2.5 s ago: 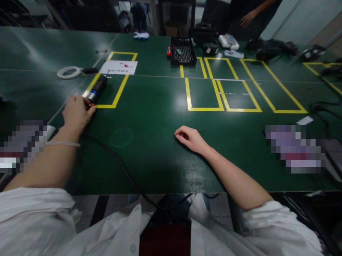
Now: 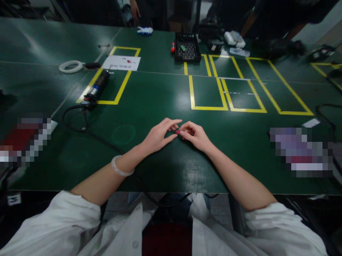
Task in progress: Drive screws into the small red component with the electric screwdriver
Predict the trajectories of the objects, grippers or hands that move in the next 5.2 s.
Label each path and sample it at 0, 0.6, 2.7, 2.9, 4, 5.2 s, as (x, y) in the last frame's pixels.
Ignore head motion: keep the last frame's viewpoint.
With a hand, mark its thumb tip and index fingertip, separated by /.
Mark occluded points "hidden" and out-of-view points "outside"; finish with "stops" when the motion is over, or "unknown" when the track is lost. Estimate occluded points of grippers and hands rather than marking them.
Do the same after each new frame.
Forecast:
black and blue electric screwdriver: (97, 87) (97, 87) (121, 92) (144, 99) (183, 115) (150, 101)
small red component: (178, 132) (179, 132) (178, 133) (178, 132) (177, 132) (141, 117)
left hand: (176, 134)/(182, 122) (177, 135)/(183, 123) (125, 112)/(115, 100) (145, 119)/(138, 106) (174, 139)/(175, 121) (145, 119)/(139, 107)

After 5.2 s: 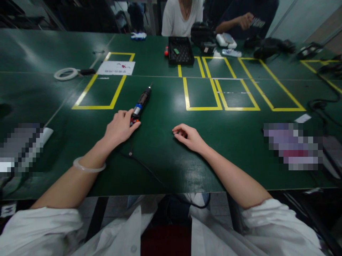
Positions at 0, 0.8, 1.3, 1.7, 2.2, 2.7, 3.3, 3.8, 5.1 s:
black and blue electric screwdriver: (140, 105) (96, 92) stops
small red component: (136, 121) (95, 105) (116, 100) (171, 131) stops
left hand: (140, 122)/(134, 111) (101, 108)/(89, 101) (118, 101)/(116, 100) (171, 131)/(176, 122) (170, 135)/(176, 123) (171, 136)/(176, 123) (172, 137)/(178, 125) (170, 134)/(175, 122) (96, 113)/(90, 102)

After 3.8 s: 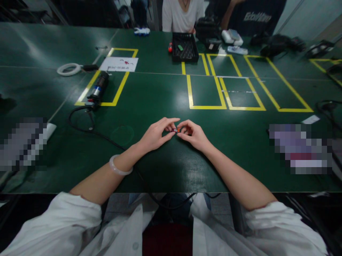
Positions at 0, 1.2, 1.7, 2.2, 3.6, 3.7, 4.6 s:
black and blue electric screwdriver: (98, 89) (98, 88) (132, 97) (172, 114) (160, 108) (150, 104) (94, 89)
small red component: (176, 132) (176, 132) (175, 132) (176, 131) (156, 125) (147, 121) (91, 105)
left hand: (174, 133)/(180, 121) (98, 109)/(92, 98) (136, 118)/(126, 106) (169, 137)/(167, 123) (159, 127)/(155, 112) (150, 123)/(144, 108) (96, 105)/(85, 99)

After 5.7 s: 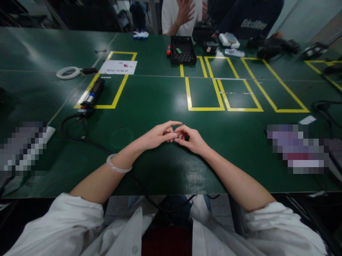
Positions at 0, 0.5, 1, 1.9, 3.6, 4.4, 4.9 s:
black and blue electric screwdriver: (92, 95) (92, 95) (92, 95) (92, 95) hidden (136, 108) (171, 120)
right hand: (175, 140)/(175, 134) (176, 137)/(177, 133) (176, 136)/(177, 132) (177, 132)/(179, 129) (173, 137)/(174, 134) (175, 136)/(176, 132) (177, 137)/(178, 137)

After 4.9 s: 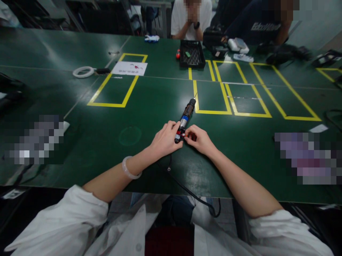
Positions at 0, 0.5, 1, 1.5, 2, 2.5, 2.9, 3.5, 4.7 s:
black and blue electric screwdriver: (184, 120) (186, 119) (182, 114) (130, 95) (111, 91) stops
small red component: (183, 134) (183, 135) (174, 131) (123, 109) (105, 105) (110, 99) (182, 131) (186, 135) (184, 133)
left hand: (181, 141)/(182, 125) (183, 140)/(183, 124) (176, 133)/(175, 117) (129, 110)/(120, 102) (110, 105)/(99, 99) (115, 102)/(112, 101) (182, 131)/(182, 125) (184, 138)/(186, 128) (182, 135)/(187, 126)

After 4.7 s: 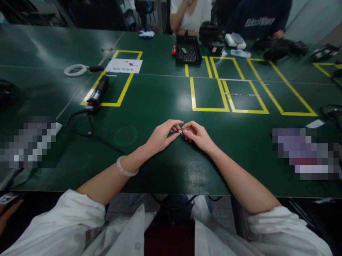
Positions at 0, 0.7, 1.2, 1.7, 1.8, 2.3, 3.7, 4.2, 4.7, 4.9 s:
black and blue electric screwdriver: (98, 92) (98, 92) (98, 91) (109, 94) (117, 96) (169, 112) (185, 116) (154, 109) (114, 96) (101, 92)
small red component: (181, 132) (180, 133) (179, 133) (179, 133) (179, 133) (181, 130) (181, 132) (149, 124) (112, 111) (98, 106)
left hand: (179, 134)/(183, 125) (172, 125)/(175, 115) (110, 111)/(92, 99) (115, 114)/(104, 103) (123, 116)/(112, 104) (168, 133)/(164, 119) (181, 134)/(177, 121) (153, 127)/(147, 113) unknown

